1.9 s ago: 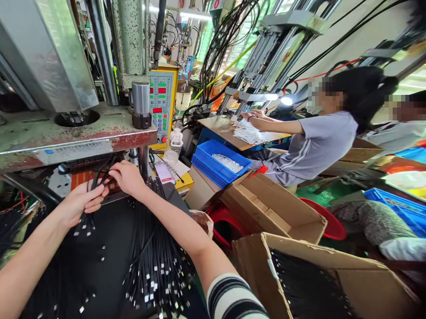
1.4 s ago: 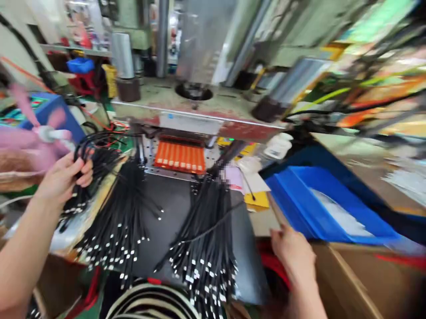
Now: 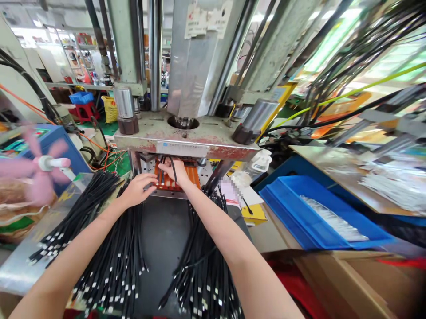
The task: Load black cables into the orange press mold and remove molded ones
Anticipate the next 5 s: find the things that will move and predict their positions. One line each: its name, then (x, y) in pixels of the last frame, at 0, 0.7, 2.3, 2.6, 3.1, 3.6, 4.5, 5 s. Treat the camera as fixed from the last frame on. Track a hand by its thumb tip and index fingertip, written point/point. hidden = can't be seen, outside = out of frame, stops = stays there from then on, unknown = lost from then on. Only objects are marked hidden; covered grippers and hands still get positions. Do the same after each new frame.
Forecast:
pair of black cables: (169, 165) (169, 165) (160, 176) (161, 172) stops
black cable: hidden hidden hidden hidden (130, 203) (157, 213) (171, 180) (170, 171)
black cable: hidden hidden hidden (212, 257) (209, 251) (203, 251) (174, 181) (175, 171)
left hand: (155, 186)/(158, 183) (167, 180)/(166, 167) (162, 165)/(163, 161) (140, 192)/(131, 191) (130, 185)/(132, 182) (166, 195)/(169, 193) (182, 161)/(177, 162) (167, 197)/(175, 188)
right hand: (160, 164)/(163, 170) (169, 162)/(168, 161) (176, 176)/(177, 176) (233, 226)/(241, 239) (223, 218)/(226, 216) (222, 217)/(222, 220) (167, 202)/(166, 204) (172, 170)/(170, 171)

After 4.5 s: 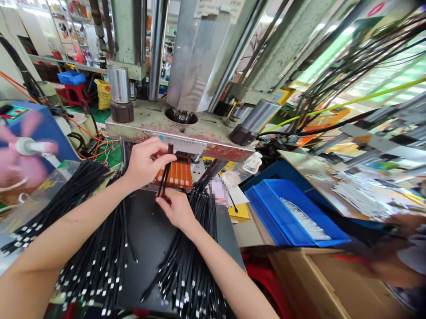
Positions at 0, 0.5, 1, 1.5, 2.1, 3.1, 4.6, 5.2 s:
black cable: (164, 175) (163, 165) (160, 176) (161, 168) stops
black cable: (167, 176) (167, 167) (165, 177) (166, 169) stops
pair of black cables: hidden hidden hidden hidden hidden (220, 197) (178, 173) (177, 169)
left hand: (177, 157)/(172, 157) (158, 193)/(167, 183) (170, 156)/(170, 154) (123, 179)/(116, 180) (121, 173)/(118, 176) (212, 178)/(218, 181) (182, 155)/(178, 152) (116, 176)/(112, 181)
right hand: (158, 198)/(156, 199) (165, 165)/(162, 166) (164, 168)/(166, 170) (201, 207)/(206, 214) (203, 203)/(206, 206) (199, 191)/(199, 196) (176, 168)/(175, 170) (203, 202)/(203, 210)

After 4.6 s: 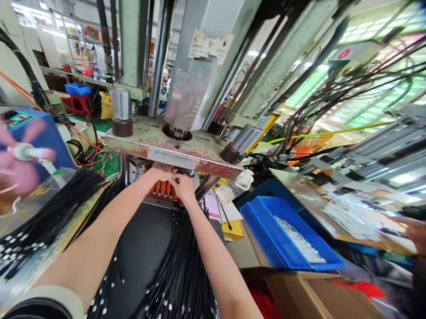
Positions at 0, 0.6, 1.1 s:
left hand: (178, 169)/(175, 165) (112, 185)/(108, 190) (165, 193)/(169, 192)
right hand: (171, 181)/(171, 182) (197, 217)/(196, 225) (174, 212)/(172, 215)

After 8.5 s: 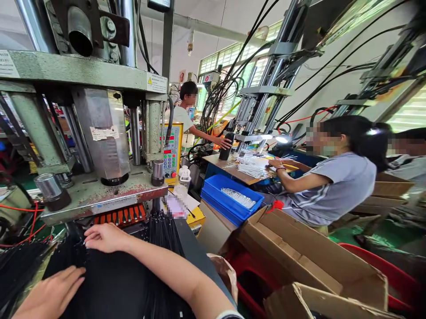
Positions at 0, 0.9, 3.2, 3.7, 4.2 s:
bunch of black cables: (116, 217) (116, 217) hidden (123, 225) (125, 225)
left hand: (80, 276)/(87, 270) (65, 238)/(60, 251) unknown
right hand: (86, 249)/(82, 240) (158, 228)/(159, 233) unknown

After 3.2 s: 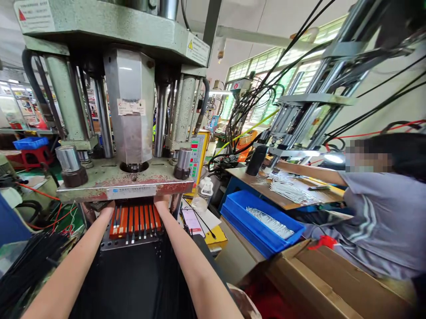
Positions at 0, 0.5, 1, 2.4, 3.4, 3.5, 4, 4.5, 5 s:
bunch of black cables: hidden (134, 218) (136, 219) (9, 266) hidden hidden hidden hidden hidden
pair of black cables: hidden hidden hidden hidden (85, 241) (94, 235) (116, 220) (116, 229) (114, 225)

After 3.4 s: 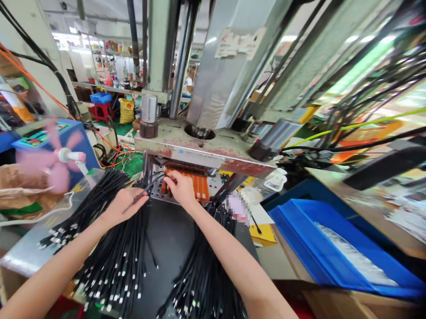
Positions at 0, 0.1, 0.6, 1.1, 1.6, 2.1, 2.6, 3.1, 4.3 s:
pair of black cables: (152, 183) (158, 181) (175, 176) (170, 183) (172, 180) stops
black cable: hidden hidden hidden hidden hidden (147, 221) (153, 220) (184, 190) (179, 185)
black cable: hidden hidden hidden hidden hidden (205, 246) (183, 226) (187, 192) (185, 186)
left hand: (145, 197)/(145, 197) (154, 193)/(154, 193) (165, 198)/(174, 188) (180, 166)/(182, 164) (153, 194)/(148, 192) (148, 196)/(146, 194) (159, 191)/(156, 193) (202, 170)/(196, 176) (188, 166)/(186, 166)
right hand: (165, 178)/(165, 180) (168, 171)/(168, 173) (173, 173)/(171, 173) (175, 174)/(177, 176) (213, 216)/(219, 225) (214, 222)/(213, 227) (180, 218)/(176, 225) (175, 216)/(173, 217) (184, 177)/(183, 176)

